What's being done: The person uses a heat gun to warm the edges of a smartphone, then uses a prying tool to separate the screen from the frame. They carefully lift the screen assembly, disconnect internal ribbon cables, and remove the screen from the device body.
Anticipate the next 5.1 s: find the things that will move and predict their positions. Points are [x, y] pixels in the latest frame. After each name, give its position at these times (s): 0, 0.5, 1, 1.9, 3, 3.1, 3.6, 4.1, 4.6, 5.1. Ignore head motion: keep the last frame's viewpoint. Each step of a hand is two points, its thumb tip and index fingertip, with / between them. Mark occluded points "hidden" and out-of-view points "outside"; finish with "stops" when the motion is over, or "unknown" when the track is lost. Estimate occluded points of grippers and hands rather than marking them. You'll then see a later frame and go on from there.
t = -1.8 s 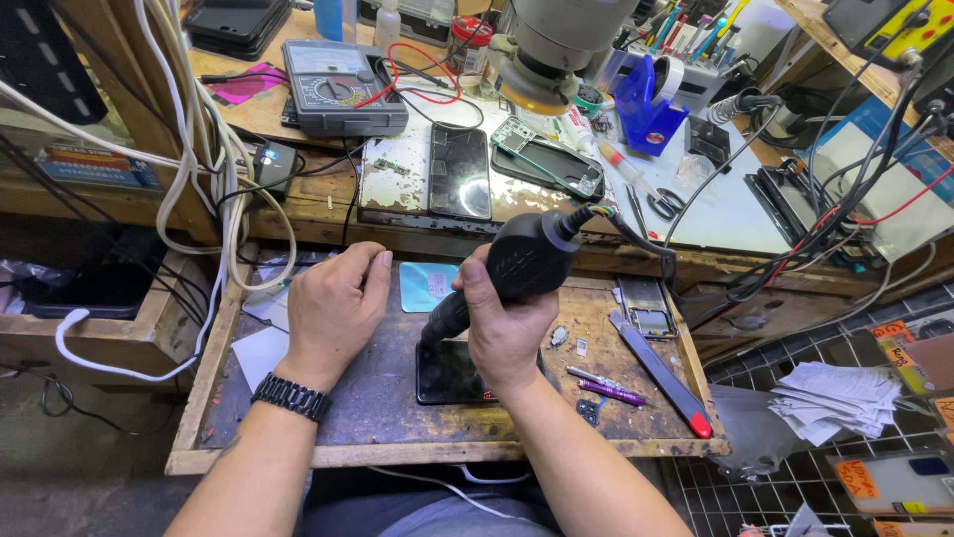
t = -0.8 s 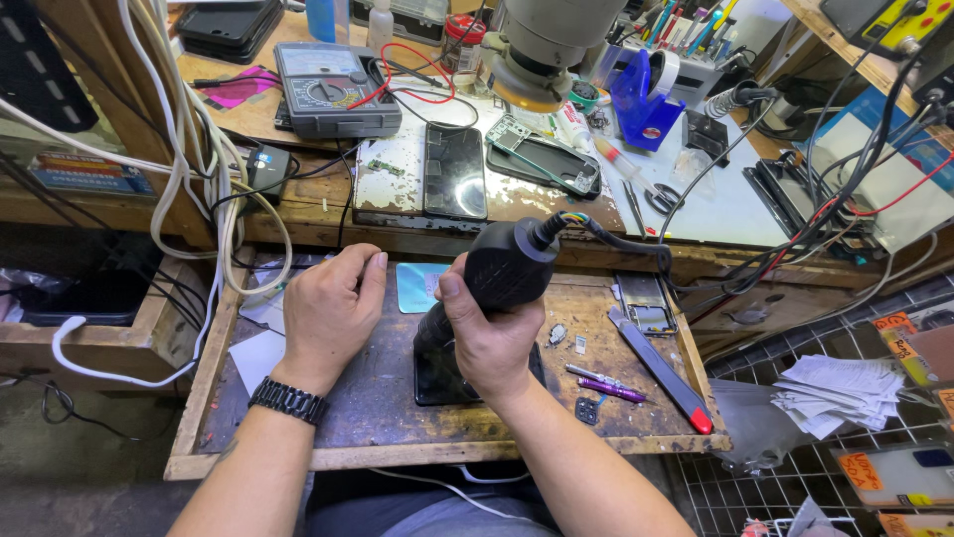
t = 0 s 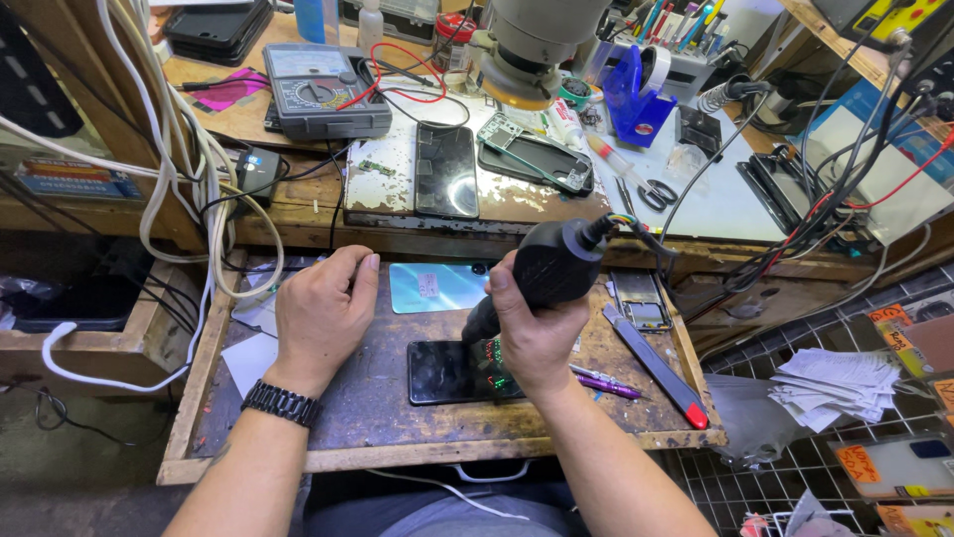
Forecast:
black heat gun: [546, 274] [586, 278] [613, 281] [636, 312] [612, 336] [617, 337] [613, 338] [555, 334] [616, 342] [544, 337]
right hand: [495, 268]/[503, 270] [541, 272]/[551, 270] [567, 272]/[577, 274] [586, 304]/[599, 300] [555, 340]/[573, 323] [566, 341]/[586, 322] [557, 343]/[579, 322] [499, 343]/[515, 330] [564, 344]/[585, 324] [489, 343]/[511, 330]

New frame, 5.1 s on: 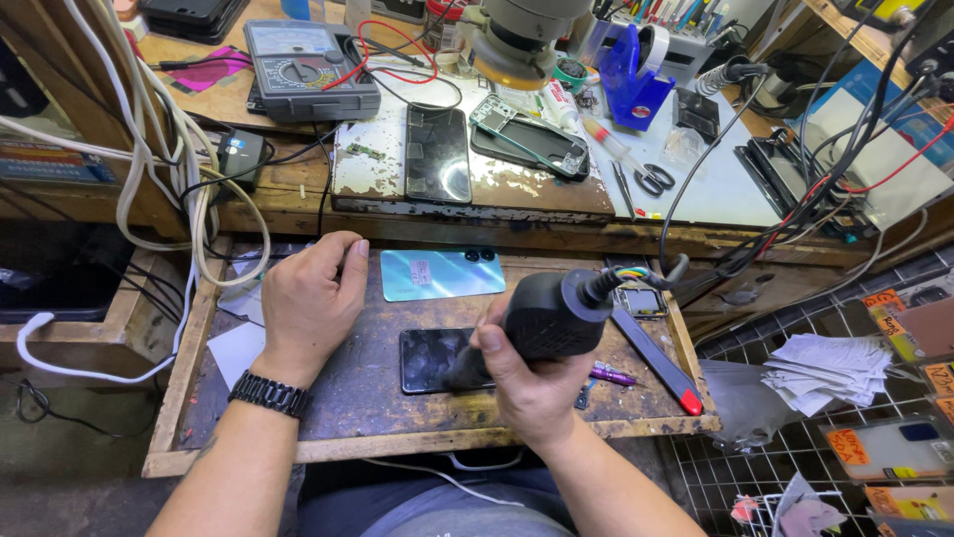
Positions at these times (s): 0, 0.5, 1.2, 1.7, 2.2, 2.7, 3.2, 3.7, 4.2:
black heat gun: [537, 322] [500, 317] [527, 319] [553, 318] [599, 320] [625, 314] [627, 301] [619, 280] [609, 267]
right hand: [480, 329]/[503, 316] [439, 327]/[460, 310] [469, 326]/[490, 312] [497, 327]/[515, 308] [543, 328]/[563, 307] [571, 316]/[589, 301] [577, 297]/[594, 286] [570, 272]/[581, 271] [563, 258]/[573, 259]

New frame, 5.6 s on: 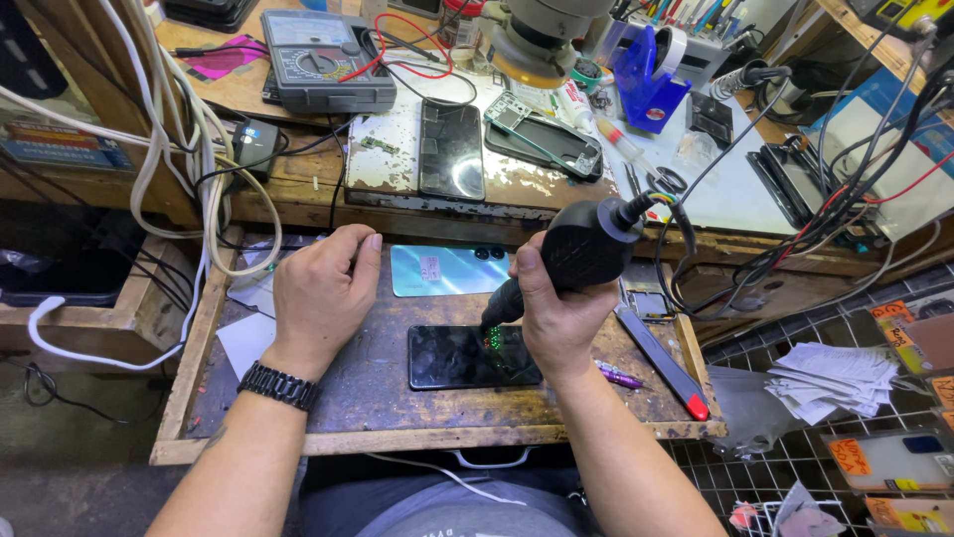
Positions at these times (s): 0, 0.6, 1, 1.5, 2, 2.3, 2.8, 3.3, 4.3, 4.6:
black heat gun: [568, 260] [531, 253] [510, 245] [485, 248] [476, 254] [472, 252] [491, 248] [519, 253] [580, 266] [594, 268]
right hand: [521, 247]/[530, 253] [484, 246]/[491, 252] [462, 239]/[468, 246] [434, 241]/[442, 248] [425, 251]/[433, 256] [419, 248]/[429, 256] [439, 244]/[449, 250] [469, 247]/[477, 253] [533, 260]/[545, 260] [547, 262]/[557, 264]

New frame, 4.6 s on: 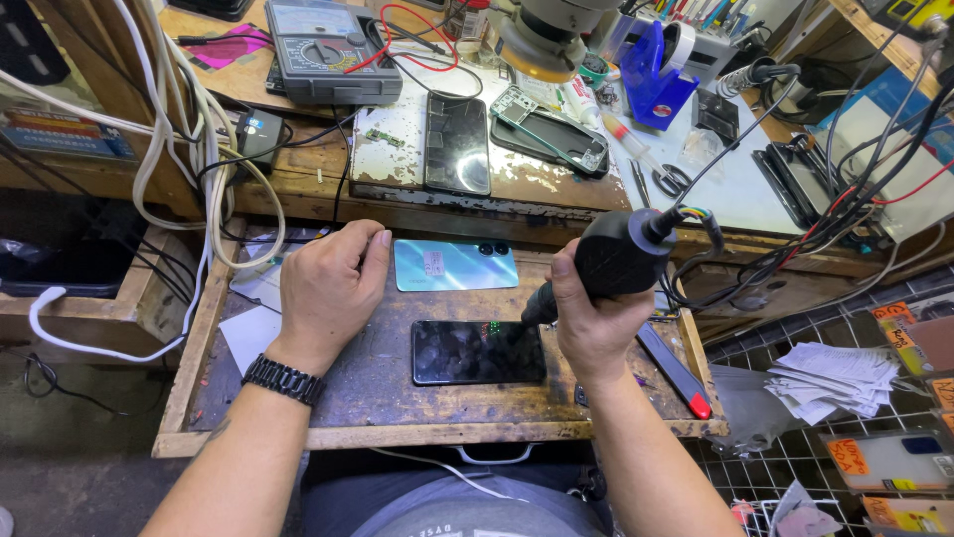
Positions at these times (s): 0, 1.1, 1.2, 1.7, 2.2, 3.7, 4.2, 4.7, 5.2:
black heat gun: [605, 263] [633, 276] [638, 281] [645, 305] [657, 319] [542, 245] [457, 251] [543, 257] [498, 262]
left hand: [385, 232]/[380, 234] [386, 233]/[381, 235] [387, 233]/[382, 235] [387, 235]/[382, 236] [387, 235]/[382, 236] [374, 231]/[369, 231] [298, 203]/[300, 217] [340, 215]/[338, 225] [351, 224]/[350, 229]
right hand: [558, 256]/[568, 259] [584, 268]/[596, 267] [588, 274]/[599, 271] [595, 301]/[613, 289] [604, 316]/[621, 303] [491, 235]/[493, 239] [400, 265]/[426, 246] [487, 250]/[502, 255] [447, 268]/[455, 275]

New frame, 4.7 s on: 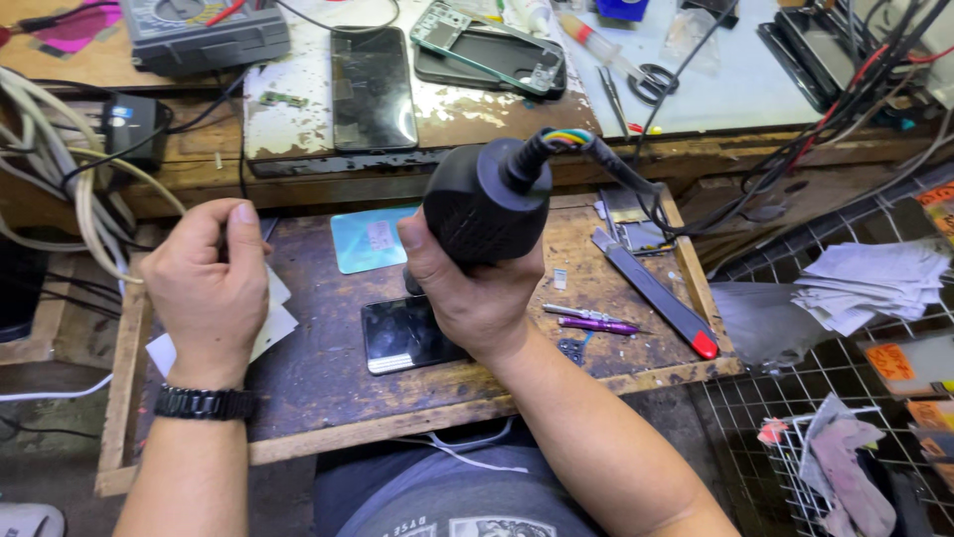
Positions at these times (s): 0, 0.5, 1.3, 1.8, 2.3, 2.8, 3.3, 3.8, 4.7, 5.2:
black heat gun: [475, 218] [424, 234] [419, 269] [459, 279] [516, 295] [565, 296] [612, 289] [619, 258] [586, 195] [525, 198]
left hand: [245, 204]/[252, 216] [265, 212]/[269, 217] [272, 212]/[273, 217] [272, 211]/[274, 216] [273, 212]/[277, 223] [275, 209]/[277, 223] [278, 212]/[281, 224] [277, 212]/[279, 222] stops
right hand: [402, 222]/[423, 225] [358, 253]/[373, 258] [353, 308]/[371, 296] [389, 316]/[408, 297] [440, 320]/[467, 293] [492, 311]/[523, 279] [537, 298]/[569, 276] [550, 265]/[567, 259] [519, 197]/[532, 207] [461, 205]/[475, 213]

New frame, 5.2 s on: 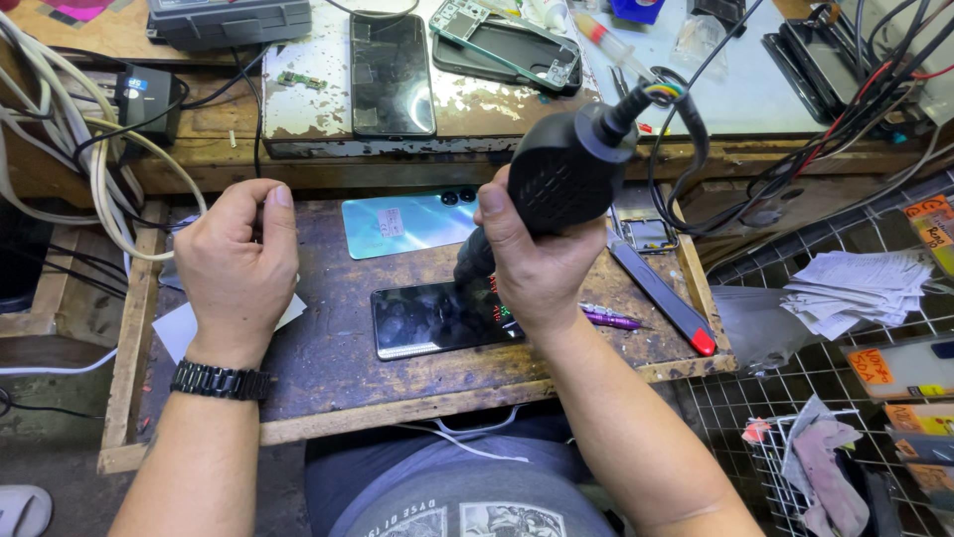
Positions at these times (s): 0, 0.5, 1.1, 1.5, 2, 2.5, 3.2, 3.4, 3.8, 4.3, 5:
black heat gun: [550, 183] [493, 186] [444, 192] [448, 191] [508, 184] [565, 192] [611, 200] [616, 212] [630, 248] [640, 273] [537, 281]
right hand: [486, 188]/[498, 197] [426, 195]/[440, 197] [371, 208]/[386, 210] [375, 203]/[392, 211] [438, 194]/[452, 196] [500, 194]/[512, 199] [549, 199]/[562, 199] [553, 215]/[568, 208] [561, 251]/[585, 236] [563, 282]/[589, 263] [462, 298]/[493, 270]

